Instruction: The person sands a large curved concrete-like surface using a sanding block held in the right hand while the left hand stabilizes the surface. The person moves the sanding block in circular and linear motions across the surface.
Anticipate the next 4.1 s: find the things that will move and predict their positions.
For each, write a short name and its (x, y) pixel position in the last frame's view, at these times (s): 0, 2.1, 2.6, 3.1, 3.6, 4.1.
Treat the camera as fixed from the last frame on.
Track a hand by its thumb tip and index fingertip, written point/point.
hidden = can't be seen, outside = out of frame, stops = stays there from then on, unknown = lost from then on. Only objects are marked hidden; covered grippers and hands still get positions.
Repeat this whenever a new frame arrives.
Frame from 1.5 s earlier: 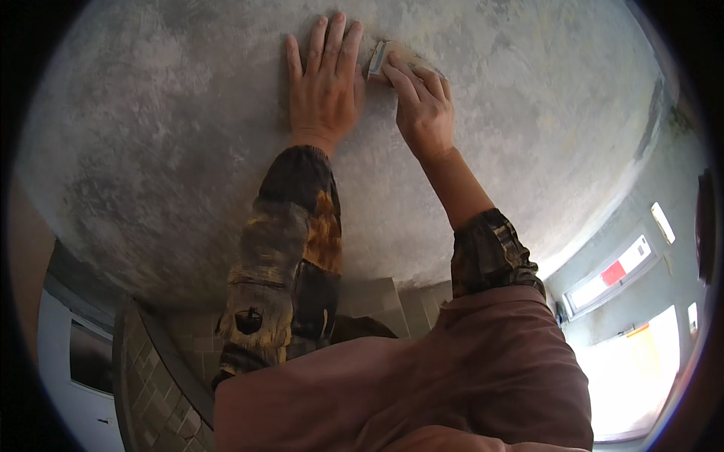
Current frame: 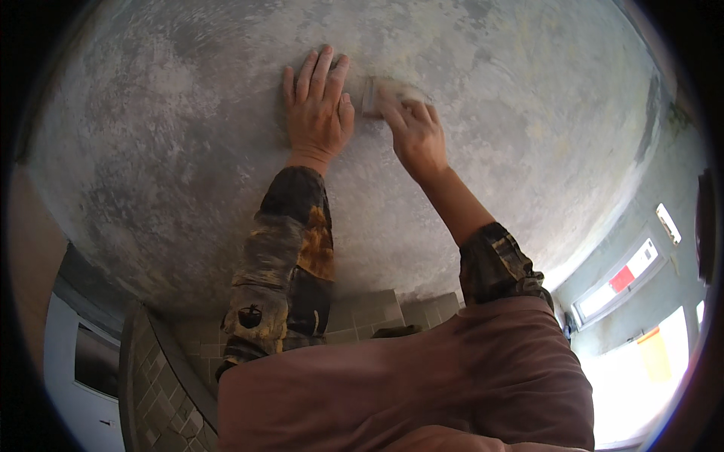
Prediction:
folded sandpaper sheet: (394, 99) (391, 103) (393, 105) (395, 94) (396, 125) (403, 106)
right hand: (392, 121)/(378, 99) (392, 125)/(382, 110) (396, 123)/(383, 104) (399, 119)/(387, 96) (396, 132)/(379, 115) (392, 137)/(385, 121)

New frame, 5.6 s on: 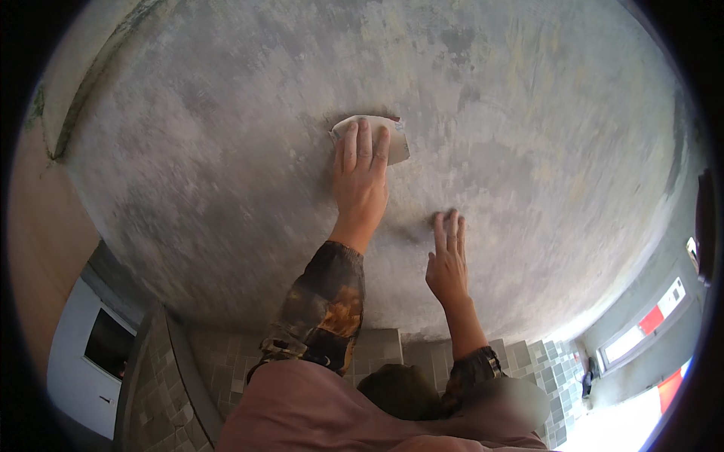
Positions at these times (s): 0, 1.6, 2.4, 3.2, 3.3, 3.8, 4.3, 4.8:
folded sandpaper sheet: (371, 140) (374, 191) (369, 197) (353, 221) (359, 243) (352, 241) (367, 242) (379, 242)
left hand: (376, 166)/(384, 135) (383, 214)/(388, 185) (376, 217)/(383, 190) (364, 239)/(372, 214) (365, 254)/(375, 229) (357, 252)/(367, 228) (370, 254)/(382, 228) (381, 252)/(394, 229)
right hand: (437, 252)/(437, 211) (413, 249)/(400, 221) (419, 254)/(400, 218) (425, 250)/(403, 214) stops

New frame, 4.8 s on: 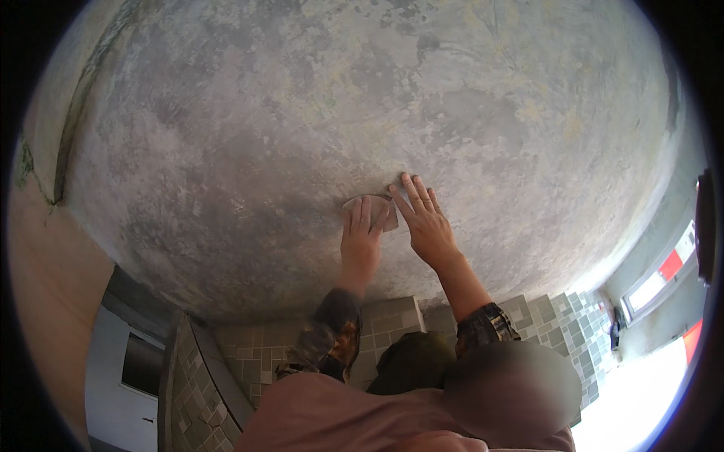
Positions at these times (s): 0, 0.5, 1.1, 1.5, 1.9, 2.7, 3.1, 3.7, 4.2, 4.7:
folded sandpaper sheet: (371, 214) (361, 206) (332, 156) (354, 172) (338, 167) (343, 130) (372, 171) (384, 160) (392, 172) (396, 179)
left hand: (375, 223)/(383, 198) (368, 214)/(380, 189) (345, 171)/(351, 148) (360, 184)/(369, 158) (352, 176)/(357, 153) (356, 150)/(362, 122) (380, 186)/(392, 162) (397, 178)/(405, 155) (402, 188)/(413, 166) (406, 193)/(419, 173)

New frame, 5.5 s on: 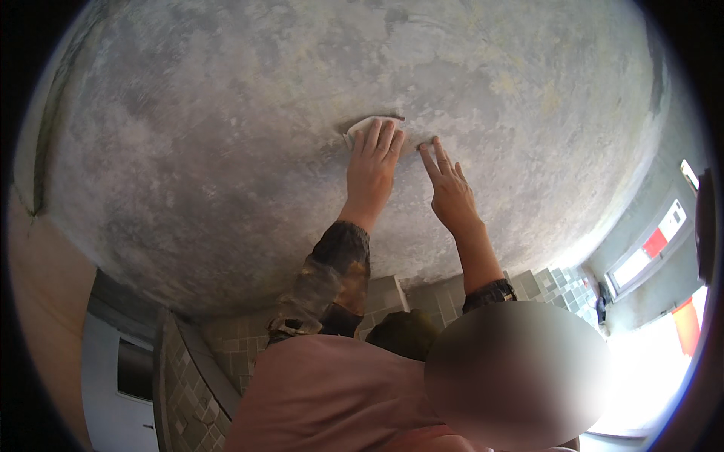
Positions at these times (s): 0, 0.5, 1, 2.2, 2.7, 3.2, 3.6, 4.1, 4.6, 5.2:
folded sandpaper sheet: (374, 137) (378, 132) (365, 127) (336, 159) (331, 177) (306, 176) (301, 181) (324, 208) (336, 211) (339, 194)
left hand: (389, 157)/(401, 136) (394, 152)/(402, 131) (378, 153)/(391, 131) (347, 175)/(356, 153) (338, 194)/(348, 172) (318, 196)/(325, 172) (318, 205)/(323, 182) (331, 224)/(336, 204) (342, 225)/(348, 204) (350, 216)/(354, 194)

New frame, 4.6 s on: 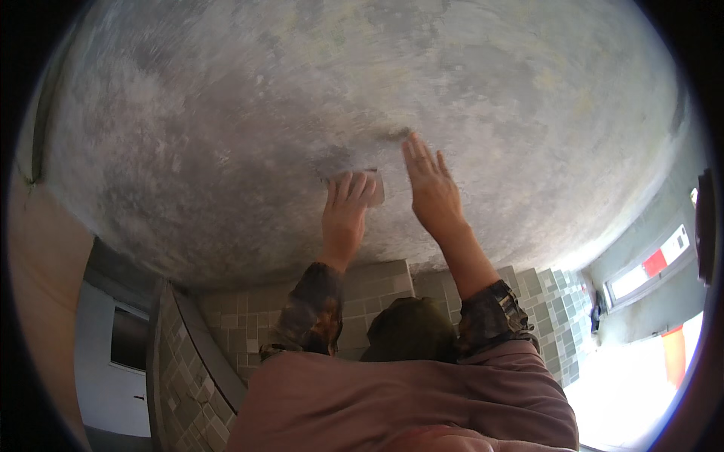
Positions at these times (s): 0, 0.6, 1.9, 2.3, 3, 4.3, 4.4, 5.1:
folded sandpaper sheet: (356, 189) (360, 171) (393, 196) (390, 155) (411, 190) (425, 199) (435, 195) (453, 197)
left hand: (361, 204)/(370, 183) (370, 195)/(377, 173) (397, 208)/(409, 190) (392, 171)/(405, 151) (414, 203)/(426, 188) (389, 194)/(389, 187) (383, 216)/(385, 207) (375, 250)/(375, 234)
right hand: (425, 179)/(407, 143) (435, 174)/(417, 138) (455, 171)/(442, 129) (460, 169)/(458, 131) (463, 171)/(452, 131) (424, 190)/(418, 177) (433, 187)/(430, 175) (454, 188)/(455, 183)

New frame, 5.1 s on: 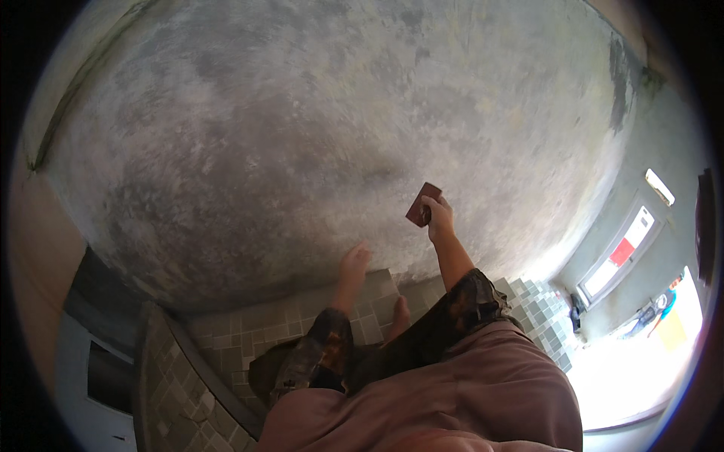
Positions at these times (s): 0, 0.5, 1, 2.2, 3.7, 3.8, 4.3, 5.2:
folded sandpaper sheet: (424, 205) (431, 193) (416, 162) (430, 123) (427, 114) (418, 118) (399, 124) (400, 125)
left hand: (365, 251)/(363, 241) (359, 255)/(356, 238) (375, 176)/(366, 134) (376, 186)/(361, 135) stops
right hand: (424, 197)/(425, 194) (426, 187)/(430, 184) (413, 173)/(405, 157) (424, 135)/(416, 118) (425, 124)/(416, 107) (421, 126)/(411, 109) (412, 127)/(398, 113) (412, 130)/(400, 114)

